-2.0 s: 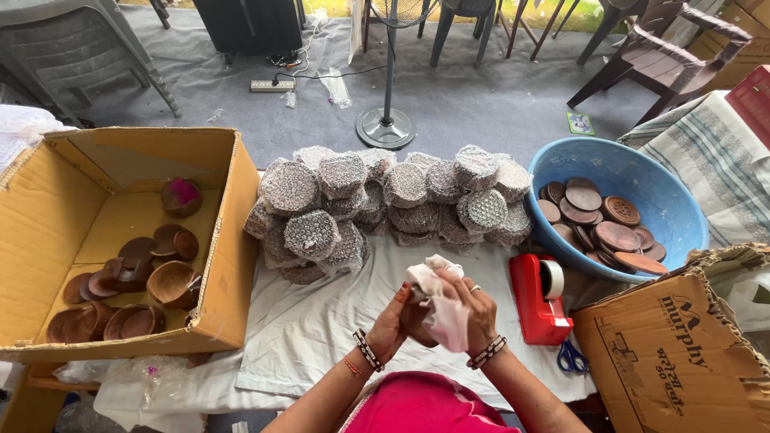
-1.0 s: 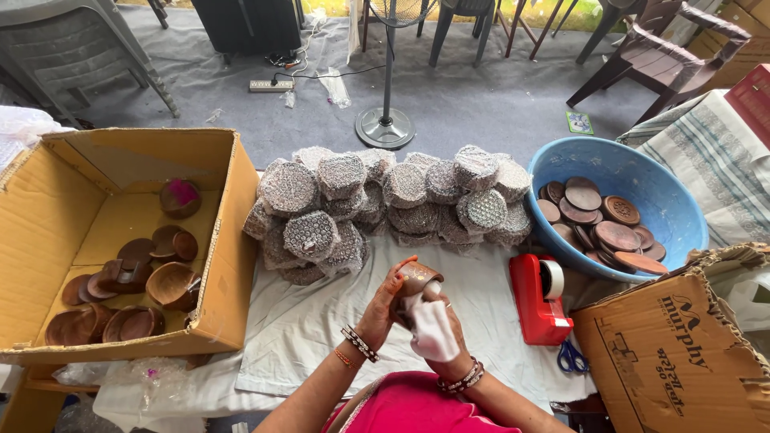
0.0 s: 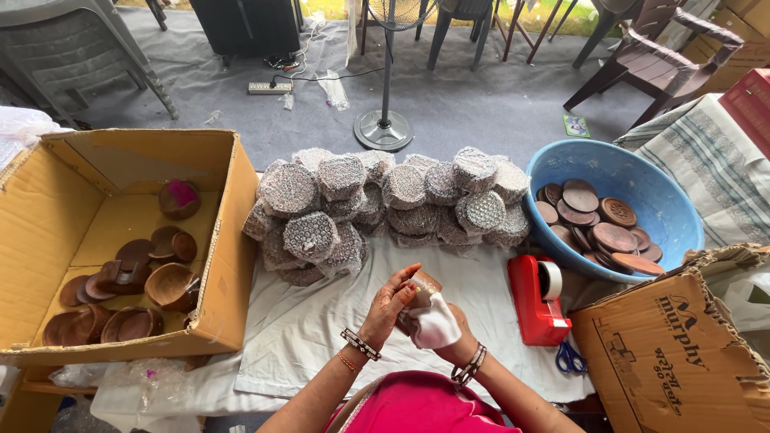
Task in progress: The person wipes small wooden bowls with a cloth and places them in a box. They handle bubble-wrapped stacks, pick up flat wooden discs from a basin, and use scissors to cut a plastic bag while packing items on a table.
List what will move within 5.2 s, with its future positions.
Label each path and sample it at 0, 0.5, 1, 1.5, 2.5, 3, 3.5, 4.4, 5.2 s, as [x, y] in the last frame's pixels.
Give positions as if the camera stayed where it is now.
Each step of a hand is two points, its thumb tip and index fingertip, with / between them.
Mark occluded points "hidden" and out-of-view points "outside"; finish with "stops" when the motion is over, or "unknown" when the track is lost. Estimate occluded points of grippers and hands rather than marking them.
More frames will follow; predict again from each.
small notched wooden bowl: [419, 292] [400, 290] [412, 293] [444, 313] [435, 300] [439, 312] [431, 287] [409, 274] [409, 277]
white wiping cloth: [434, 322] [458, 306] [443, 334] [492, 301] [474, 298] [485, 283] [469, 305] [436, 313] [453, 293]
left hand: [412, 288]/[417, 266] [371, 266]/[403, 258] [386, 274]/[420, 275] [423, 325]/[424, 302] [442, 336]/[431, 297] [438, 343]/[444, 315] [425, 299]/[428, 277] [378, 271]/[404, 262] [384, 273]/[403, 259]
right hand: [412, 327]/[407, 315] [456, 311]/[449, 298] [438, 305]/[436, 314] [478, 278]/[463, 279] [464, 280]/[444, 276] [458, 285]/[446, 276] [464, 282]/[447, 270] [424, 318]/[414, 303] [428, 289]/[428, 265]

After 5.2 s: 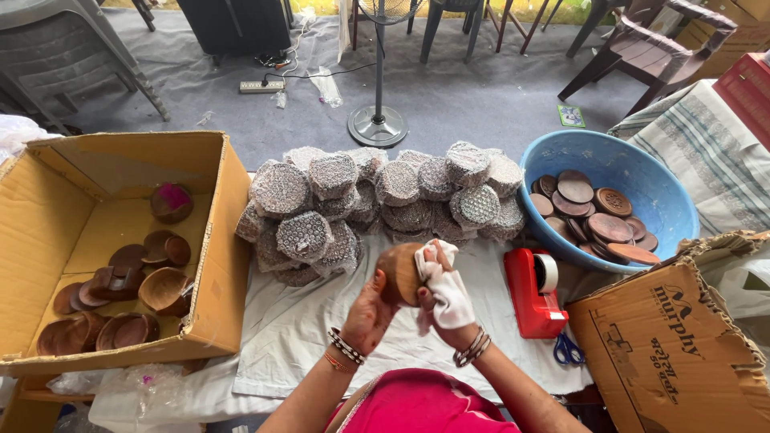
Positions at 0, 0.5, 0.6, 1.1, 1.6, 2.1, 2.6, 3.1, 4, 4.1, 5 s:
small notched wooden bowl: [402, 274] [399, 282] [407, 283] [404, 291] [390, 296] [380, 293] [375, 289] [396, 310] [406, 299] [403, 300] [389, 295]
white wiping cloth: [445, 289] [438, 283] [452, 282] [454, 297] [454, 298] [458, 327] [462, 308] [392, 301] [412, 314] [411, 312] [440, 288]
left hand: [376, 271]/[395, 257] [380, 276]/[406, 263] [375, 275]/[400, 264] [369, 270]/[402, 262] [367, 271]/[394, 270] [359, 269]/[382, 268] [351, 267]/[375, 263] [379, 280]/[412, 280] [398, 285]/[413, 262] [396, 281]/[411, 260] [373, 268]/[398, 254]
right hand: [420, 286]/[420, 262] [410, 285]/[410, 258] [434, 275]/[430, 278] [428, 296]/[435, 286] [440, 294]/[451, 280] [445, 342]/[437, 306] [475, 325]/[474, 299] [410, 324]/[396, 310] [415, 328]/[407, 313] [417, 326]/[408, 313] [441, 299]/[433, 287]

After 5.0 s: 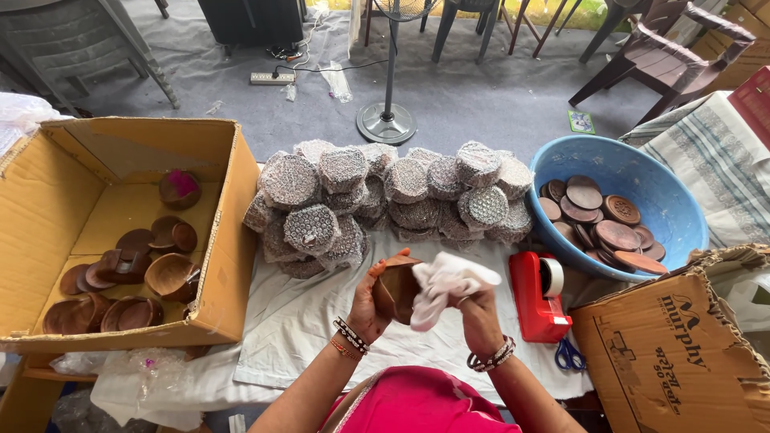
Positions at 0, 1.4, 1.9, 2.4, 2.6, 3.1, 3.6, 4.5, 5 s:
small notched wooden bowl: [396, 290] [390, 287] [407, 293] [413, 309] [407, 302] [403, 293] [411, 290] [403, 290] [411, 303]
white wiping cloth: [446, 285] [447, 278] [437, 287] [431, 265] [444, 278] [477, 266] [434, 299] [448, 326] [448, 326]
left hand: [381, 262]/[407, 250] [372, 267]/[385, 255] [404, 285]/[408, 252] [405, 278]/[420, 271] [399, 274]/[413, 263] [389, 266]/[404, 257] [404, 276]/[419, 253] [385, 280]/[407, 249] [401, 289]/[420, 263]
right hand: [447, 296]/[440, 284] [433, 308]/[435, 292] [432, 298]/[422, 292] [439, 296]/[446, 272] [434, 298]/[445, 276] [463, 291]/[462, 284] [425, 313]/[421, 304] [443, 289]/[450, 269] [438, 292]/[435, 279]

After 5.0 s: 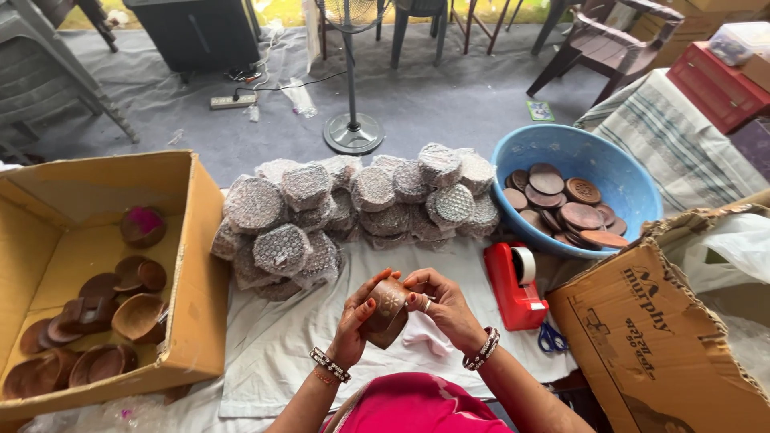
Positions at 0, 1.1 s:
white wiping cloth: [426, 333] [465, 322]
left hand: [371, 301]/[390, 272] [360, 302]/[380, 303]
right hand: [411, 298]/[407, 285] [466, 345]/[457, 316]

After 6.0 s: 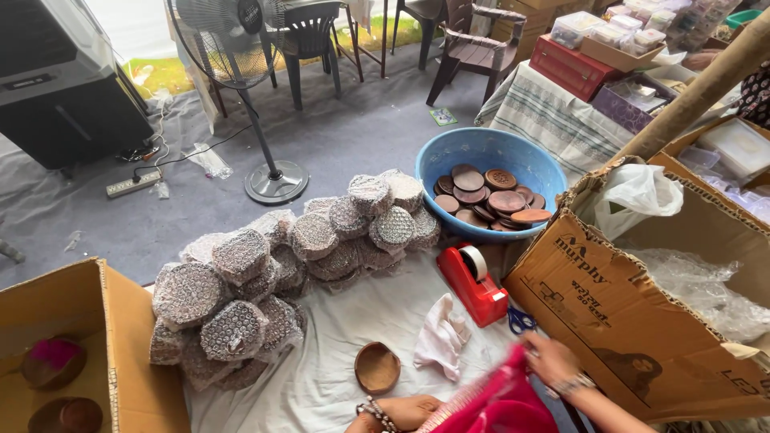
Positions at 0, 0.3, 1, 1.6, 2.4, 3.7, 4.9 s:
small notched wooden bowl: [378, 368] [378, 368] [378, 368] [371, 358] [392, 343] [382, 333] [369, 343]
white wiping cloth: [442, 338] [430, 330] [462, 344] [454, 340] [393, 315] [409, 322] [366, 356]
left hand: [446, 423]/[457, 424] outside/[403, 426] [371, 396]/[363, 352] [378, 378]/[374, 365] [394, 350]/[397, 349] [354, 330]/[371, 315] [341, 332]/[363, 313]
right hand: [527, 356]/[525, 347] [415, 336]/[421, 332] [441, 360]/[442, 331] [444, 344]/[442, 330] [389, 301]/[382, 301] [407, 293]/[392, 299] [392, 359]/[366, 349]

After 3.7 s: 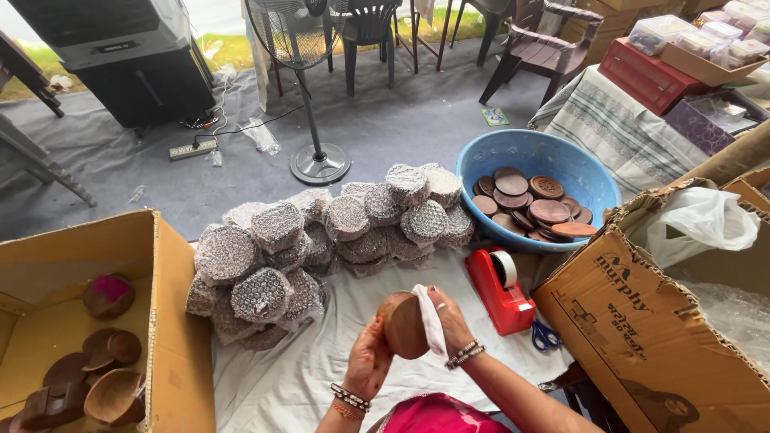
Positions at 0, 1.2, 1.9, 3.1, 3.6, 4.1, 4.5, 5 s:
small notched wooden bowl: [403, 325] [389, 332] [390, 329] [387, 334] [396, 339] [368, 317] [393, 334] [397, 332]
white wiping cloth: [431, 319] [384, 344] [385, 340] [388, 350] [397, 353] [422, 306] [392, 329] [399, 331]
left hand: [375, 317]/[394, 305] [363, 317]/[386, 301] [367, 313]/[385, 297] [369, 320]/[382, 299] [384, 328]/[391, 305] [335, 301]/[357, 283] [368, 319]/[385, 296] [388, 321]/[389, 298]
right hand: [433, 289]/[417, 293] [409, 352]/[385, 337] [396, 360]/[389, 344] [401, 362]/[396, 354] [403, 360]/[396, 348] [428, 314]/[426, 299] [398, 347]/[391, 319] [404, 348]/[404, 329]

